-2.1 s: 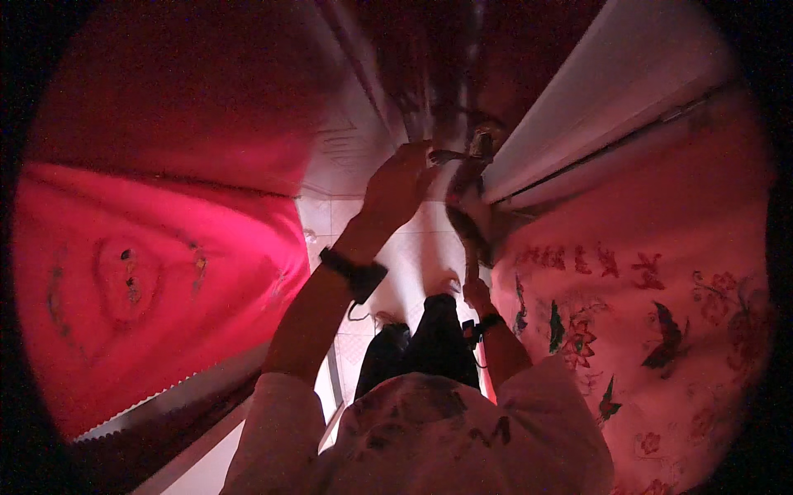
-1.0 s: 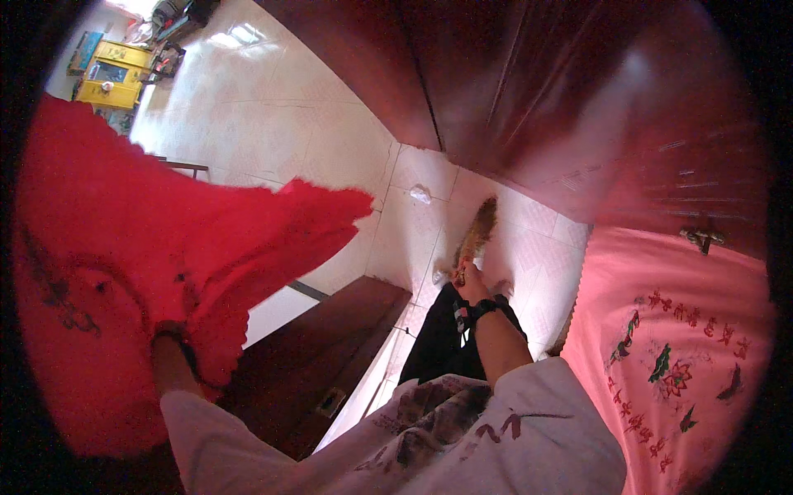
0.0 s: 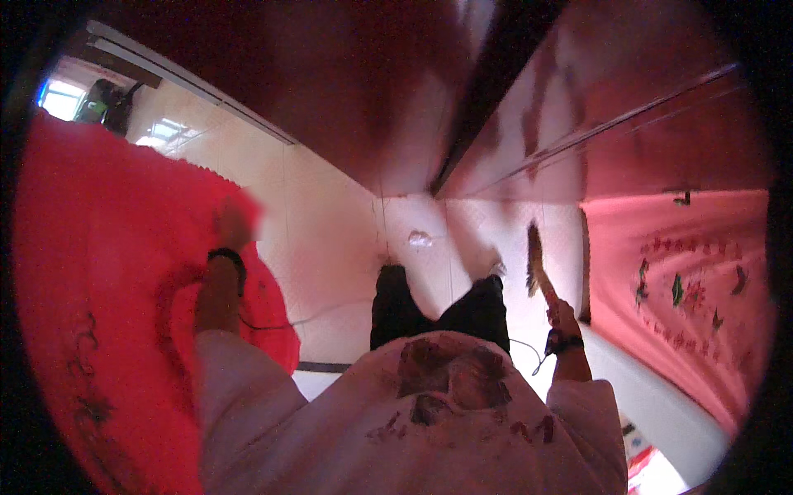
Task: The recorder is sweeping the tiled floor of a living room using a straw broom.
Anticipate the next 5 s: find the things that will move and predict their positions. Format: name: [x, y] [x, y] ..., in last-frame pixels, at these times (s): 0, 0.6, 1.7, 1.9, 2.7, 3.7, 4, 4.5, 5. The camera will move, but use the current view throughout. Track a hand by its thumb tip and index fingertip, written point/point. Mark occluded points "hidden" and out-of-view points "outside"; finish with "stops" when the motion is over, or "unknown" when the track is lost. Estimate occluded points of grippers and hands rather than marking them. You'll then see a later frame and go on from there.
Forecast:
straw broom: [539, 272] [518, 293] [298, 164] [263, 127] [191, 95] [139, 63] [136, 55] [139, 50] [133, 80]
red embroidered door curtain: [136, 309] [164, 315] [202, 342] [173, 273] hidden hidden hidden hidden [268, 152]
left hand: [240, 240]/[229, 216] [201, 325]/[187, 306] [212, 332]/[211, 331] [209, 269]/[209, 275] [154, 163]/[158, 168] [124, 126]/[125, 130] [112, 67]/[113, 67] [118, 20]/[114, 17] [127, 19]/[126, 14]
right hand: [544, 301]/[543, 305] [527, 311]/[525, 313] [312, 174]/[329, 176] [280, 129]/[294, 123] [202, 78]/[208, 80] [146, 51]/[145, 53] [141, 48]/[139, 50] [140, 49]/[138, 52] [130, 83]/[128, 86]

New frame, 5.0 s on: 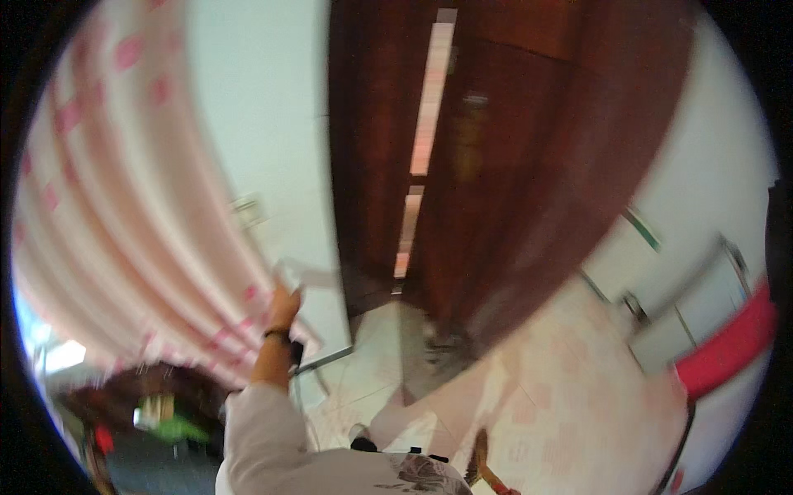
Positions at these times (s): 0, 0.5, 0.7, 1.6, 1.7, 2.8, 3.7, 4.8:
straw broom: [482, 467] outside outside hidden hidden [648, 476] hidden [698, 378]
left hand: [302, 293]/[281, 265] [404, 465]/[399, 463] [465, 446]/[463, 444] unknown
right hand: [495, 474]/[488, 479] outside outside outside outside outside [692, 449]/[693, 449] [697, 381]/[698, 382]

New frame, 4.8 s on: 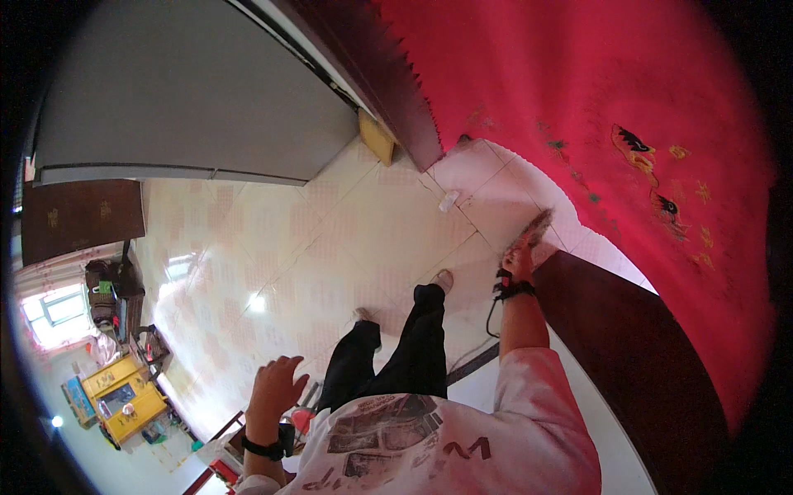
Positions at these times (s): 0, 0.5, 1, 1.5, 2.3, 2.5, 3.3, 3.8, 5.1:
straw broom: [529, 238] [433, 226] [345, 277] [448, 236] [452, 191] [416, 234] [363, 233] [284, 218] [300, 225]
crumpled white paper scrap: [449, 200] [449, 200] [344, 252] stops
left hand: [305, 378]/[298, 361] [282, 413]/[277, 401] [261, 431]/[257, 421] [278, 408]/[271, 396] [366, 421]/[356, 410] [379, 438]/[367, 430] [386, 457]/[373, 450] [300, 412]/[297, 407] [282, 402]/[281, 400]
right hand: [520, 244]/[519, 250] [429, 250]/[428, 261] [384, 290]/[380, 295] [489, 250]/[486, 258] [465, 209]/[467, 216] [447, 236]/[450, 241] [381, 196]/[381, 202] [282, 213]/[280, 215] [301, 214]/[298, 216]

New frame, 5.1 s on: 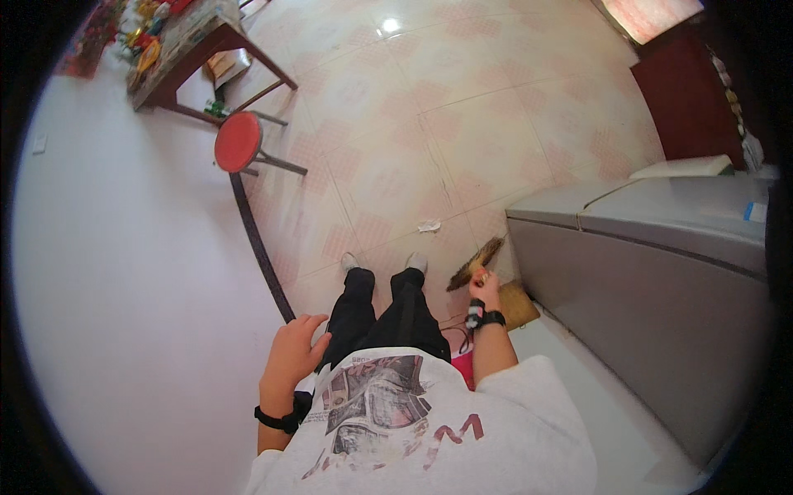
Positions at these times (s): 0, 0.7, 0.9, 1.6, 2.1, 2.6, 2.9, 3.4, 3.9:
straw broom: [477, 266] [406, 233] [384, 259] [382, 317] [487, 180] [430, 204] [325, 262] [332, 205] [395, 141]
crumpled white paper scrap: [429, 226] [429, 226] [429, 226] [429, 226] [429, 226] [429, 226] [429, 226] [387, 150] [341, 72]
left hand: [328, 337]/[325, 321] [319, 404]/[312, 391] [323, 419]/[317, 407] [344, 432]/[335, 422] [377, 381]/[369, 369] [310, 359]/[306, 346] [261, 360]/[258, 347] [134, 300]/[103, 314] [86, 260]/[60, 275]
right hand: [486, 271]/[486, 274] [439, 300]/[421, 286] [418, 304]/[412, 303] [425, 328]/[429, 328] [484, 224]/[487, 227] [439, 247]/[441, 249] [353, 279]/[358, 280] [359, 216]/[363, 218] [393, 158]/[396, 159]

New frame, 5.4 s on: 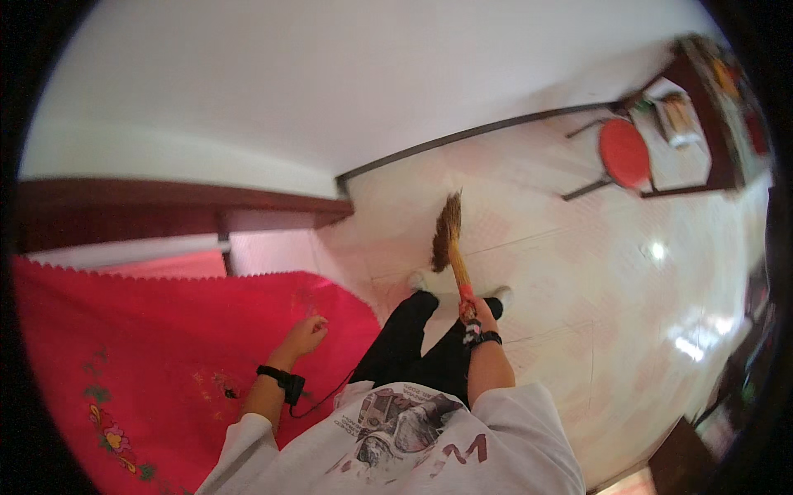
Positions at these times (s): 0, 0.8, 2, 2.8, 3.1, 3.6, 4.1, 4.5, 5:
straw broom: [455, 254] [618, 343] [667, 302] [681, 317] [714, 219] [699, 191] [669, 313] [633, 380] [618, 354]
left hand: [325, 331]/[324, 324] [477, 243]/[461, 242] [649, 202]/[639, 191] [662, 178]/[657, 169] [664, 165]/[658, 162] [673, 175]/[673, 173] [705, 205]/[704, 195] [711, 266]/[714, 254] [702, 312]/[705, 304]
right hand: [464, 293]/[463, 299] [592, 341]/[591, 343] [651, 320]/[651, 317] [670, 338]/[667, 333] [708, 247]/[706, 243] [695, 214]/[692, 211] [654, 329]/[653, 323] [628, 369]/[627, 366] [618, 331]/[623, 326]

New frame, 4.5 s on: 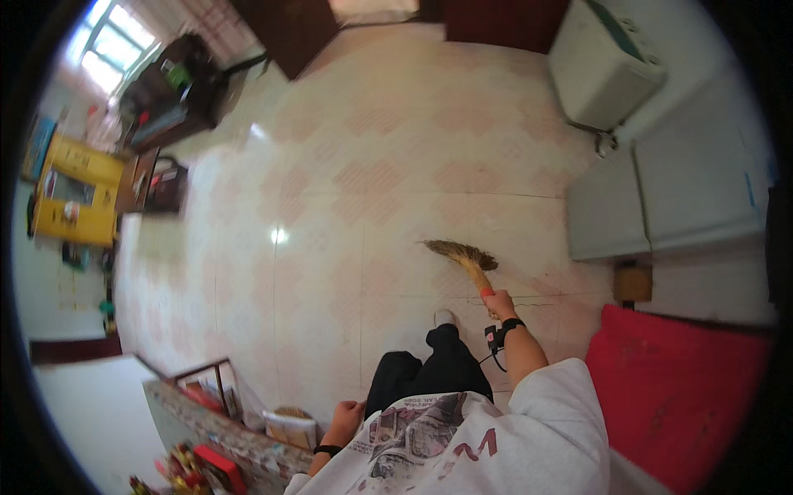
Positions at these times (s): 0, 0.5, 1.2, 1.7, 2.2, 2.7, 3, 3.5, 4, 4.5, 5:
straw broom: [473, 269] [503, 328] [535, 364] [529, 216] [516, 201] [575, 241] [524, 202] [472, 169] [470, 281] [499, 326] [481, 190]
left hand: [363, 404]/[358, 415] [354, 328]/[345, 334] [345, 334]/[333, 342] [423, 315]/[408, 327] [389, 313]/[382, 322] [410, 301]/[404, 312] [442, 351]/[443, 364] [519, 348]/[523, 362] [557, 386]/[561, 389] [615, 378]/[617, 380] [547, 367]/[552, 376]
right hand: [489, 299]/[491, 305] [510, 366]/[504, 371] [537, 366]/[530, 371] [528, 245]/[525, 248] [540, 234]/[535, 241] [571, 252]/[575, 256] [524, 212]/[524, 216] [502, 181]/[499, 189] [505, 270]/[510, 276] [523, 305]/[531, 306] [505, 205]/[510, 208]

